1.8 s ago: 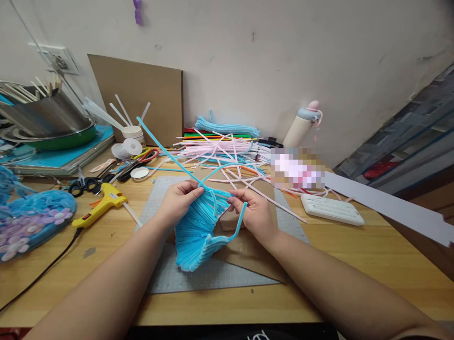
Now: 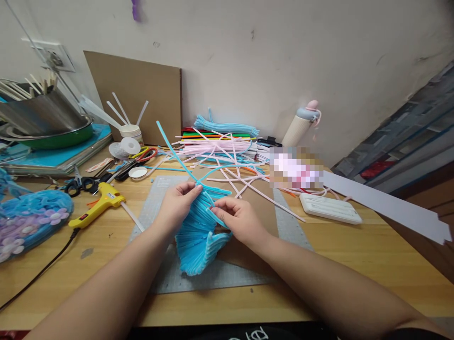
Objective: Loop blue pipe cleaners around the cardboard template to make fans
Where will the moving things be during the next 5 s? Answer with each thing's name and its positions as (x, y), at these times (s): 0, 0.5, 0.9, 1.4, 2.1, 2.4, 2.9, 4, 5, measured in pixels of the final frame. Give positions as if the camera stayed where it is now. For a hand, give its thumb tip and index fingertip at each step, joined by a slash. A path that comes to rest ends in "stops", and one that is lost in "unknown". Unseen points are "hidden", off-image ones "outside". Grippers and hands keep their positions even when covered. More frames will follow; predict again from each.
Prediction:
blue pipe cleaner fan: (199, 232) (200, 233) (202, 232) (202, 233) (200, 238) (200, 238) (201, 239) (200, 240) (198, 246)
left hand: (205, 187)/(203, 190) (207, 193)/(208, 194) (204, 190)/(203, 191) (208, 193)/(208, 193) (209, 195)/(210, 195) (207, 192)/(208, 193) (209, 195)/(211, 196) (210, 197)/(211, 198) (215, 203)/(218, 199)
right hand: (213, 209)/(212, 209) (218, 205)/(218, 208) (222, 207)/(225, 213) (219, 202)/(221, 207) (217, 206)/(217, 209) (218, 204)/(219, 209) (218, 203)/(219, 208) (216, 204)/(216, 208) (214, 210)/(218, 215)

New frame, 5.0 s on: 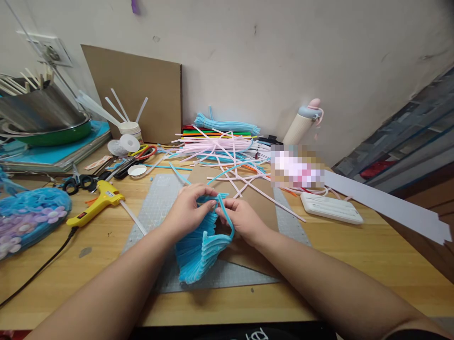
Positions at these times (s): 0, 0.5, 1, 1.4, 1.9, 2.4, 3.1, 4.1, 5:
blue pipe cleaner fan: (198, 246) (198, 244) (194, 254) (194, 253) (194, 252) (199, 248) (197, 250) stops
left hand: (215, 203)/(218, 198) (216, 202)/(215, 202) (222, 217)/(225, 213) (221, 216)/(225, 214) (210, 207)/(225, 202) (215, 211)/(222, 213) (221, 214)/(222, 213) (221, 215)/(218, 214) (218, 209)/(223, 206)
right hand: (215, 209)/(219, 215) (225, 206)/(227, 200) (223, 194)/(224, 197) (224, 192)/(222, 198) (223, 198)/(223, 200) (224, 195)/(226, 199) (223, 206)/(221, 201) (224, 199)/(222, 203) (221, 200)/(223, 204)

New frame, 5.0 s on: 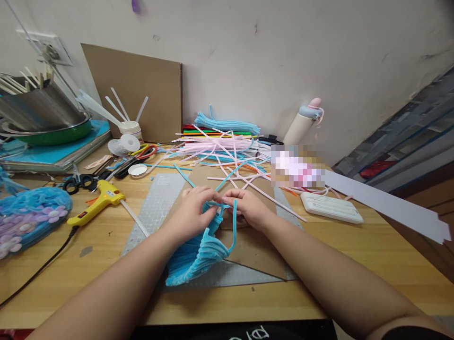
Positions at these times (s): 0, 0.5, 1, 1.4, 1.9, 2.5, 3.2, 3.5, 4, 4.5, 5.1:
blue pipe cleaner fan: (197, 250) (201, 244) (203, 238) (214, 219) (223, 200) (222, 256) (221, 204) (218, 223) (214, 225) (206, 231) (202, 237)
left hand: (218, 208)/(223, 205) (212, 207)/(221, 207) (213, 195)/(207, 193) (203, 184)/(192, 178) (266, 262)/(252, 222) (220, 227)/(225, 223) (235, 239)/(241, 229) (244, 244)/(269, 258) (247, 252)/(242, 255) (229, 246)/(234, 245) (229, 268)/(221, 297)
right hand: (222, 200)/(223, 203) (226, 193)/(229, 199) (232, 188)/(230, 195) (249, 180)/(240, 182) (251, 156)/(250, 165) (266, 167)/(262, 176) (243, 183)/(244, 187) (248, 188)/(248, 194) (237, 260)/(226, 265) (238, 264)/(231, 264) (225, 246)/(223, 259)

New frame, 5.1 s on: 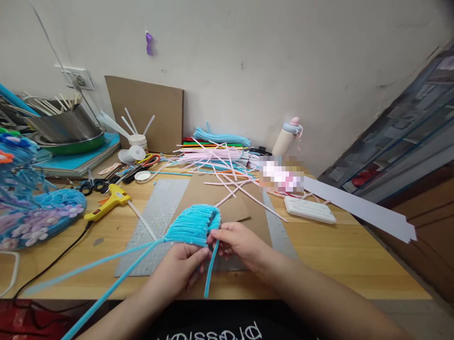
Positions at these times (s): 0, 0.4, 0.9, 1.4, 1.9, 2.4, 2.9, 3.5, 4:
blue pipe cleaner fan: (194, 225) (192, 192) (206, 185) (204, 193) (204, 204) (203, 207) (211, 196) (220, 184) (215, 191)
left hand: (213, 248)/(206, 270) (198, 213)/(195, 218) (209, 189)/(210, 191) (212, 198)/(213, 201) (207, 210)/(208, 218) (207, 220)/(207, 232) (228, 244)/(220, 258) (219, 211)/(221, 209) (218, 198)/(218, 201)
right hand: (211, 231)/(210, 243) (219, 197)/(214, 207) (218, 200)/(220, 207) (214, 200)/(212, 211) (207, 208)/(208, 221) (202, 213)/(196, 224) (214, 201)/(215, 207) (223, 191)/(223, 201) (221, 198)/(223, 213)

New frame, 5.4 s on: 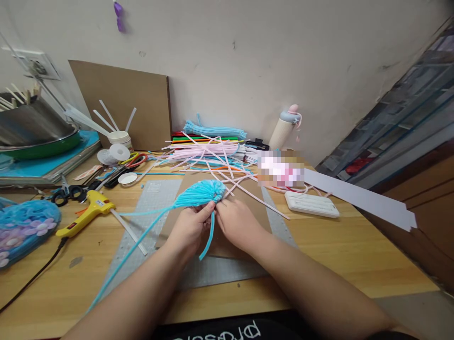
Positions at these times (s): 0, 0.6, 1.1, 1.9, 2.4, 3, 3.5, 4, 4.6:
blue pipe cleaner fan: (201, 194) (202, 196) (199, 189) (203, 189) (246, 153) (208, 200) (205, 224) (205, 223) (205, 219)
left hand: (216, 204)/(217, 204) (215, 204)/(212, 208) (209, 200)/(209, 204) (220, 204)/(217, 222) (243, 287)/(249, 270) (182, 212)/(195, 202) (205, 225)/(204, 218) (210, 231)/(202, 235) (207, 229)/(206, 214)
right hand: (218, 211)/(216, 214) (215, 217)/(214, 219) (212, 208)/(206, 217) (217, 198)/(207, 205) (254, 169)/(252, 178) (226, 191)/(235, 202) (211, 217)/(220, 232) (207, 219)/(219, 234) (208, 218)/(217, 233)

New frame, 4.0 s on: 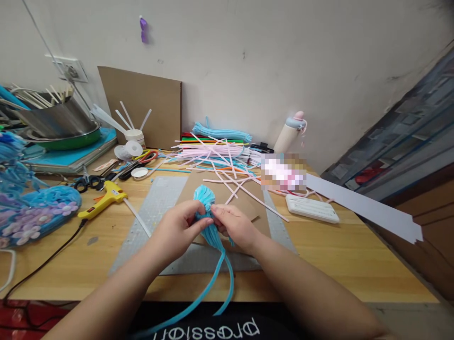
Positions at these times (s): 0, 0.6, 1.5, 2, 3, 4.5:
blue pipe cleaner fan: (208, 212) (208, 209) (205, 232) (207, 234) (201, 197) (214, 200)
left hand: (211, 220)/(204, 223) (209, 218)/(209, 205) (207, 224)/(209, 224) (209, 228)/(209, 228) (202, 215)/(209, 220) (204, 187)/(207, 185)
right hand: (210, 208)/(219, 223) (210, 207)/(218, 222) (213, 219)/(216, 230) (218, 219)/(234, 228) (229, 211)/(236, 226) (217, 205)/(218, 188)

